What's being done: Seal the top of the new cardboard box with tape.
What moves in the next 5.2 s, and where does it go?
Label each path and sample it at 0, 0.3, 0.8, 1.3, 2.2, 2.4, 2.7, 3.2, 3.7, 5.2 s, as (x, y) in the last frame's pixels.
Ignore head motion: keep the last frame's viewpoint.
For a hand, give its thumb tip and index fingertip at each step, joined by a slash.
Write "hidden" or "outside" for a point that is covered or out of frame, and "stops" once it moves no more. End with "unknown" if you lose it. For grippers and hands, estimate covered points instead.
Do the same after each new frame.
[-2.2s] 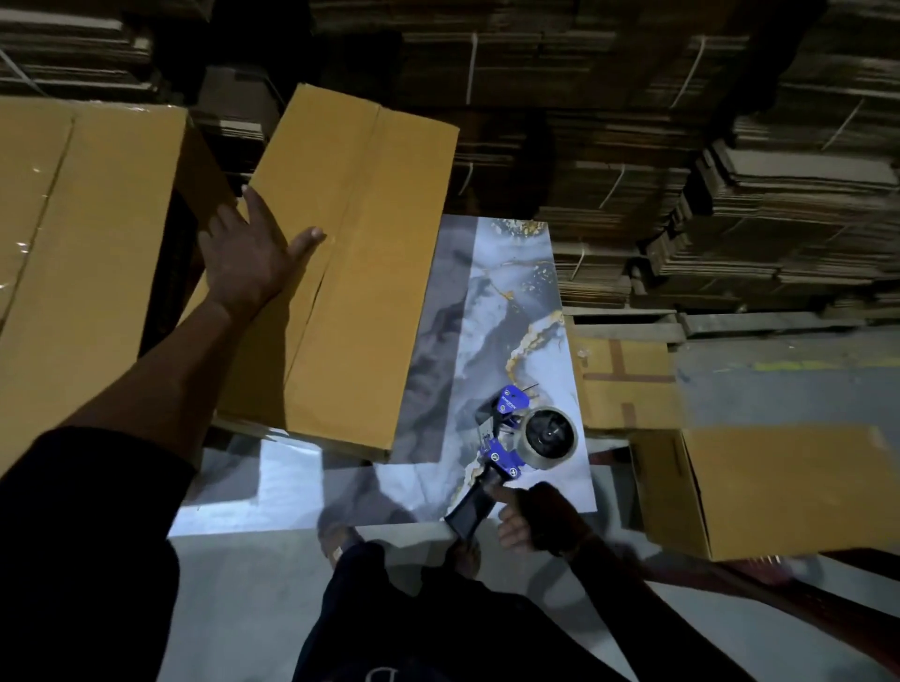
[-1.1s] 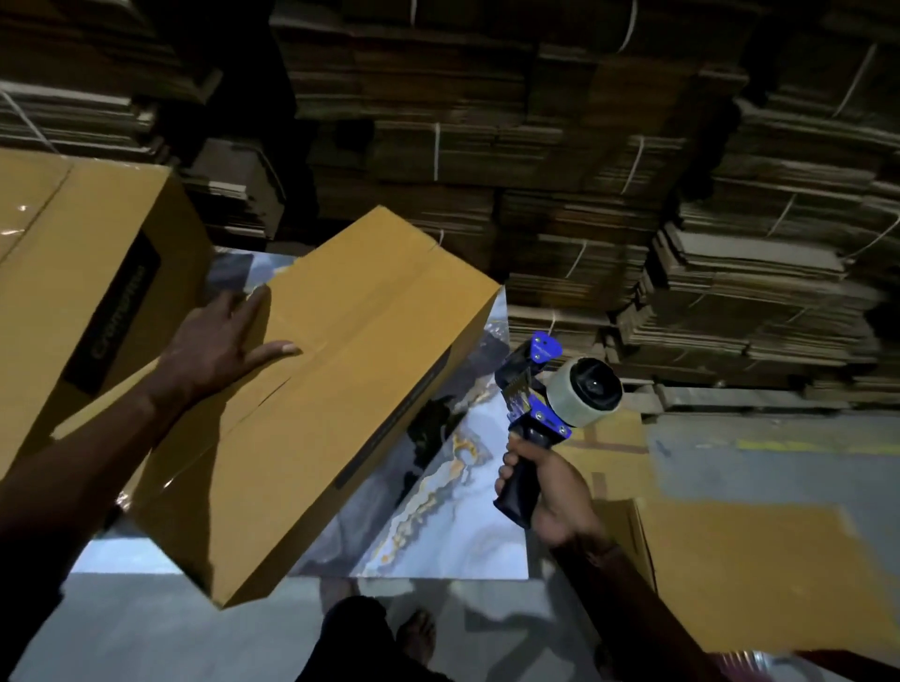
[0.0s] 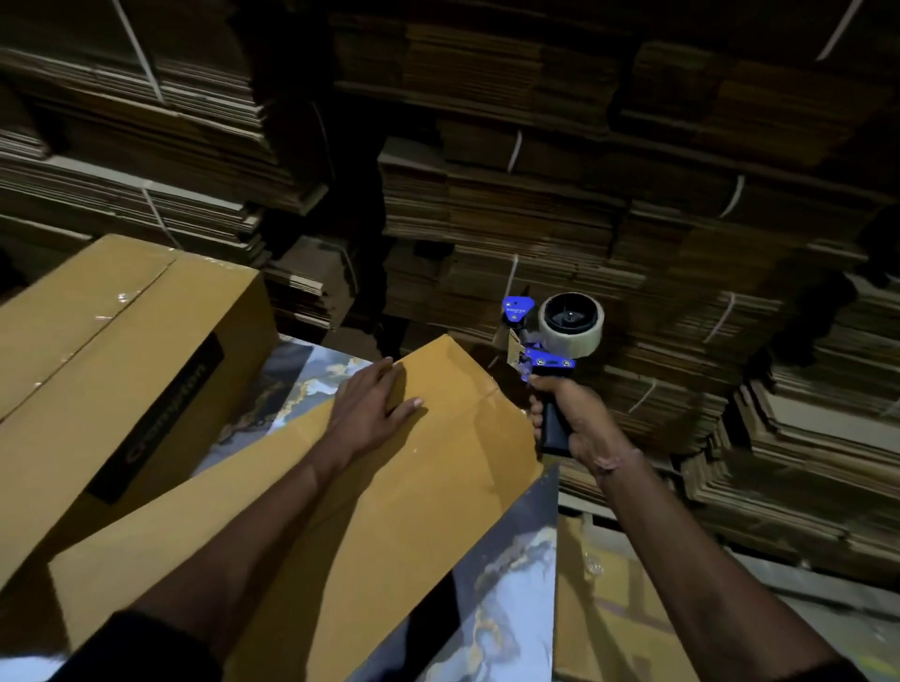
narrow brown cardboard box: (337, 534) (352, 522) (358, 507) (358, 507) (358, 507) (358, 507) (357, 507) (359, 497) (347, 506) (333, 505)
blue handheld tape dispenser: (550, 354) (520, 327) (501, 322) (499, 318) (492, 326) (492, 326) (493, 325) (489, 325) (491, 327) (546, 376)
left hand: (421, 398)/(397, 364) (433, 357)/(417, 333) (450, 335)/(440, 316) (448, 323)/(447, 309) (421, 344)/(428, 346) (419, 343)/(422, 351) (444, 345)/(437, 319) (441, 336)/(440, 340) (441, 338)/(436, 348) (438, 339)/(441, 339)
right hand: (527, 384)/(531, 398) (512, 357)/(517, 368) (491, 350)/(499, 362) (488, 345)/(495, 356) (489, 358)/(492, 367) (490, 358)/(492, 365) (489, 358)/(492, 365) (488, 358)/(492, 362) (493, 359)/(496, 366) (544, 414)/(550, 427)

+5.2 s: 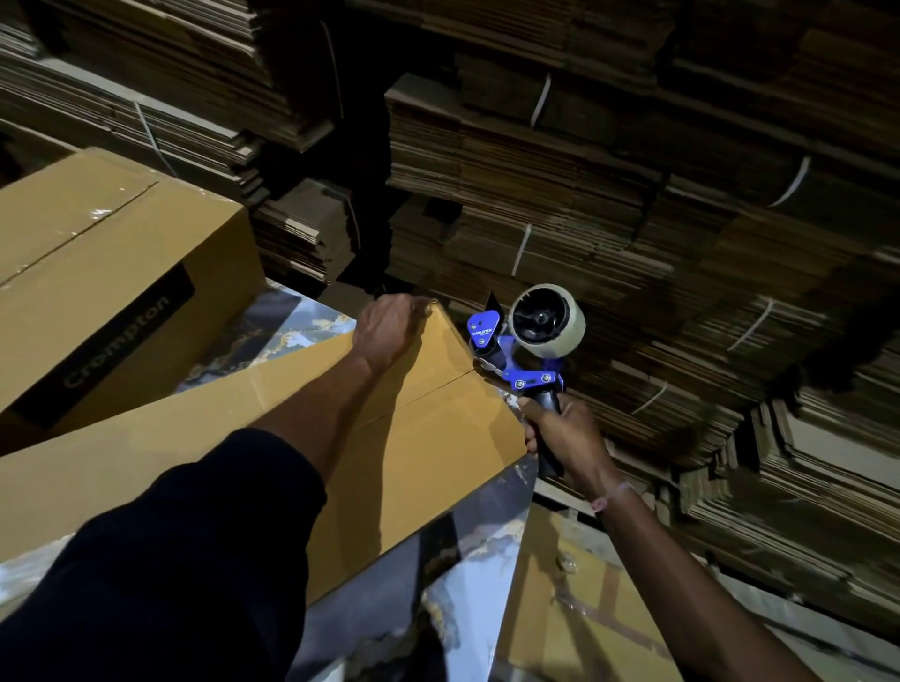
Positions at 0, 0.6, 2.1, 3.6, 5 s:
narrow brown cardboard box: (274, 464) (281, 461) (285, 472) (274, 495) (247, 500)
blue handheld tape dispenser: (530, 360) (565, 407) (593, 459) (601, 470) (564, 515)
left hand: (421, 304)/(425, 304) (427, 306)/(426, 303) (419, 317)/(413, 323) (512, 403)/(522, 396) (517, 431)/(517, 431)
right hand: (521, 401)/(525, 417) (553, 453)/(564, 470) (586, 509)/(598, 529) (588, 522)/(595, 534) (530, 575)/(519, 553)

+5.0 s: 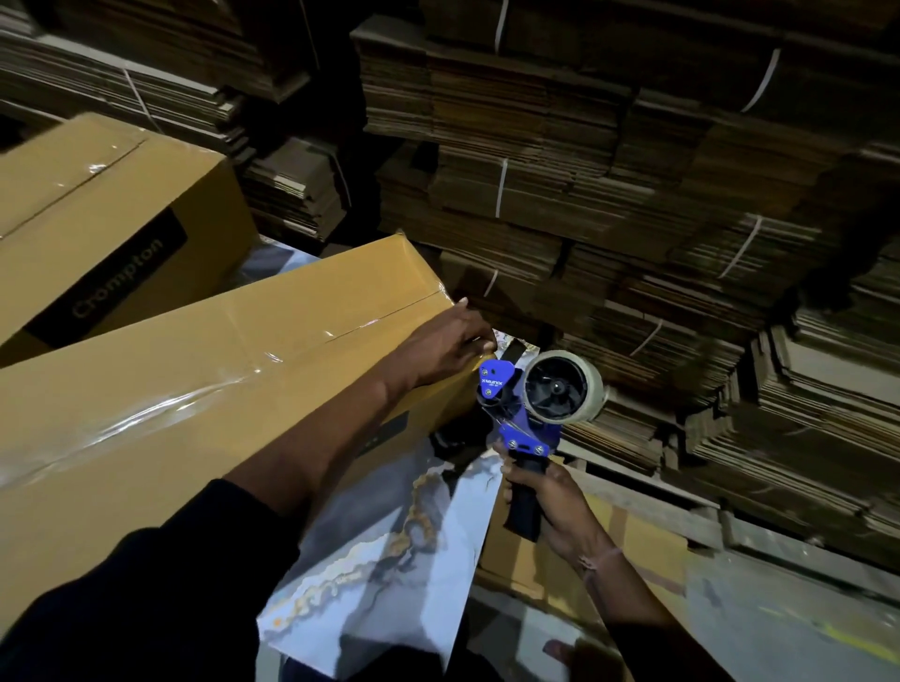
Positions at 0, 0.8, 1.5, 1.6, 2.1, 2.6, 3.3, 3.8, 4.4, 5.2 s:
narrow brown cardboard box: (232, 401) (234, 407) (243, 399) (245, 395) (247, 395) (243, 389) (251, 385) (245, 379) (259, 386) (268, 409)
blue handheld tape dispenser: (534, 419) (536, 416) (522, 405) (521, 404) (501, 469) (452, 501) (437, 501) (427, 503) (412, 506) (412, 506)
left hand: (486, 343)/(488, 344) (488, 347)/(494, 349) (483, 346)/(489, 344) (486, 347)/(489, 346) (489, 346)/(494, 348) (494, 358)/(492, 350) (501, 391)/(501, 349) (439, 361)/(463, 318) (426, 306)/(431, 264) (382, 267)/(395, 238)
right hand: (502, 473)/(493, 455) (501, 456)/(485, 465) (517, 450)/(520, 445) (520, 449)/(528, 427) (492, 514)/(498, 522) (417, 560)/(424, 578) (382, 534)/(381, 538) (376, 532)/(399, 567) (450, 336)/(480, 321) (382, 266)/(401, 234)

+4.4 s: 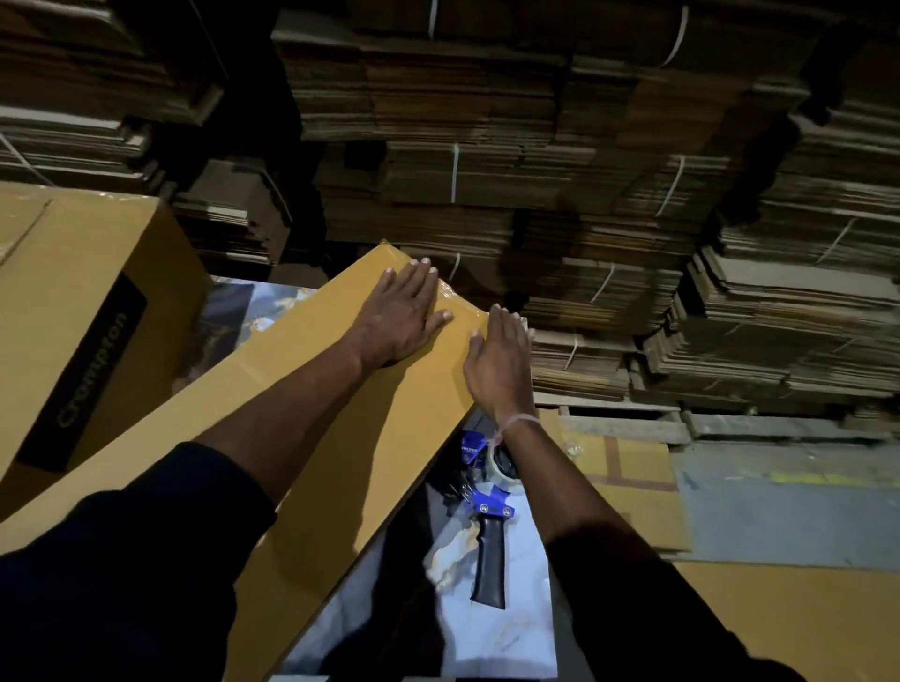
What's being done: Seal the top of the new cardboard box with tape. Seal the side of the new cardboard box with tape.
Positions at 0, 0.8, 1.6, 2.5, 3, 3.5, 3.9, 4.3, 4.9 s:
narrow brown cardboard box: (288, 436) (303, 457) (310, 438) (304, 387) (310, 395) (303, 419) (319, 420) stops
blue handheld tape dispenser: (489, 499) (489, 499) (489, 499) (489, 499) (489, 499) (489, 499) (497, 498) (502, 494) (524, 459)
left hand: (445, 309)/(433, 267) (380, 281)/(383, 248) (342, 265)/(342, 265) (221, 337)/(209, 312) (178, 451)/(167, 405) (143, 504)/(141, 470) (176, 501)/(169, 467) (187, 506)/(178, 471) (186, 509)/(180, 473)
right hand: (478, 332)/(496, 310) (386, 281)/(393, 243) (446, 337)/(492, 319) (329, 388)/(377, 350) (361, 353)/(389, 318) (410, 508)/(413, 456) (483, 569)/(509, 589) (476, 545)/(480, 562) (511, 540)/(509, 558)

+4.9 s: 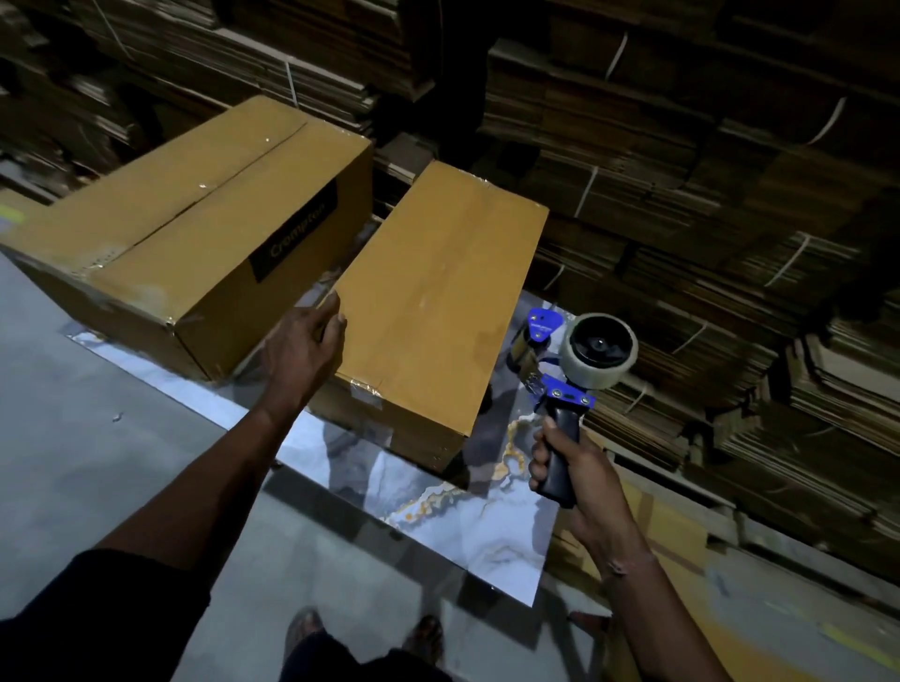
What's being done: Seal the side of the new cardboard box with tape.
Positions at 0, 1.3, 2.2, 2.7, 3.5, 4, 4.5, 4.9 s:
blue handheld tape dispenser: (574, 380) (353, 306) (331, 304) (331, 320) (333, 325) (330, 324) (317, 342) (341, 349)
left hand: (338, 315)/(336, 300) (287, 327)/(277, 304) (276, 355)/(272, 353) (276, 379)/(277, 375) (285, 369)/(284, 348) (281, 365)/(277, 327) (292, 361)/(275, 330) (306, 363)/(293, 335)
right hand: (544, 426)/(538, 436) (345, 349)/(351, 376) (335, 357)/(341, 356) (342, 376)/(365, 379) (351, 384)/(362, 387) (348, 381)/(352, 373) (354, 397)/(358, 375) (384, 400)/(392, 387)

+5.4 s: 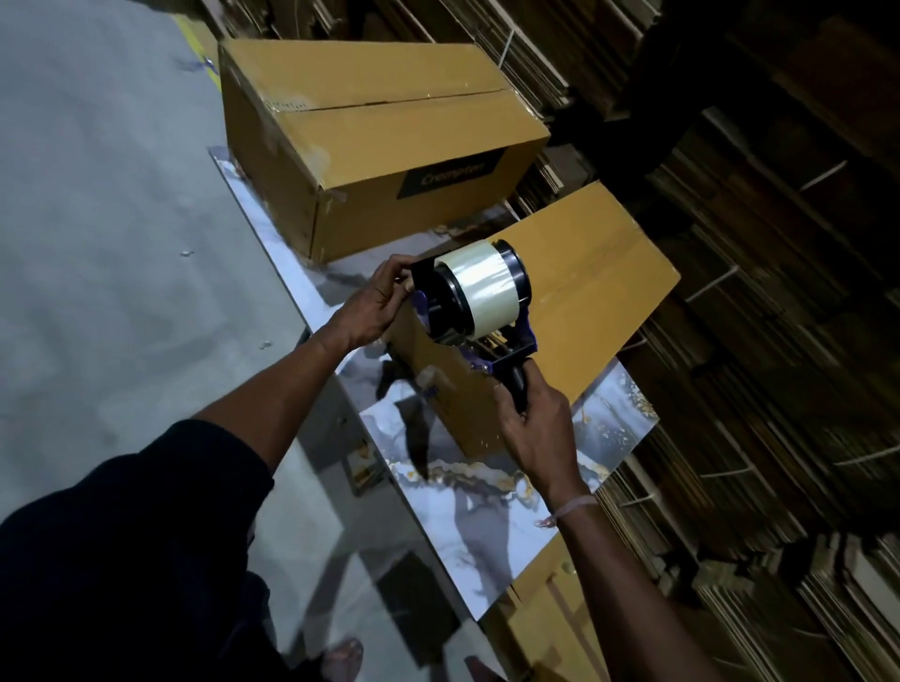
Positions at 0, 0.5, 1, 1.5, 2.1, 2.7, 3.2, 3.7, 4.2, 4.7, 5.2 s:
narrow brown cardboard box: (537, 312) (543, 301) (552, 302) (556, 302) (556, 306) (564, 307) (568, 311) (562, 315) (563, 318) (563, 320) (570, 324)
blue handheld tape dispenser: (478, 314) (484, 290) (480, 289) (500, 325) (515, 346) (503, 344) (541, 391) (558, 422) (574, 435) (574, 427) (565, 469)
left hand: (415, 275)/(426, 263) (416, 240)/(429, 247) (426, 263)/(425, 254) (430, 258)/(448, 259) (420, 243)/(438, 238) (464, 268)/(474, 263) (458, 261)/(471, 263) (460, 264)/(473, 265) (482, 272)/(479, 271) (542, 337)/(554, 322) (551, 348)/(555, 324)
right hand: (499, 382)/(504, 363) (498, 357)/(501, 334) (497, 356)/(505, 334) (523, 394)/(528, 368) (535, 416)/(535, 389) (543, 416)/(545, 401) (577, 456)/(574, 428) (591, 491)/(592, 463) (605, 504)/(606, 468) (600, 495)/(620, 517) (595, 524)/(614, 545)

